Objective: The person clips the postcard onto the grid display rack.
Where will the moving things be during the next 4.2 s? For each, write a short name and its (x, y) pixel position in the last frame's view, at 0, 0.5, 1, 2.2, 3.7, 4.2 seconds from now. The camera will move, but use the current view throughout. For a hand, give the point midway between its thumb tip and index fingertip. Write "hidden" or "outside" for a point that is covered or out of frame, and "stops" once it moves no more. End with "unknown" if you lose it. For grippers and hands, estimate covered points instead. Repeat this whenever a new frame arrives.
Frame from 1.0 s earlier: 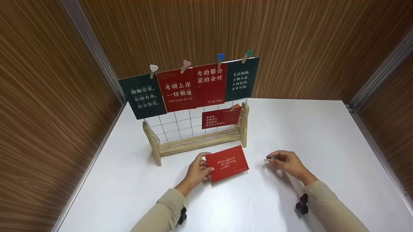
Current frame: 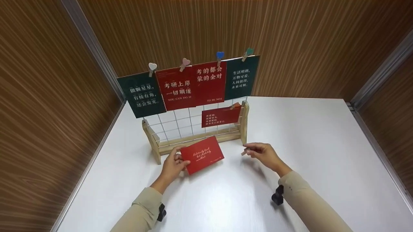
red postcard with cursive script: (202, 155) (195, 152) (188, 147) (178, 132) (177, 126) (177, 126)
wooden clip with dark heart: (246, 151) (233, 148) (222, 143) (203, 125) (196, 111) (194, 111)
left hand: (191, 152) (184, 150) (176, 145) (165, 132) (163, 127) (164, 126)
right hand: (249, 148) (237, 145) (227, 140) (209, 122) (202, 108) (201, 108)

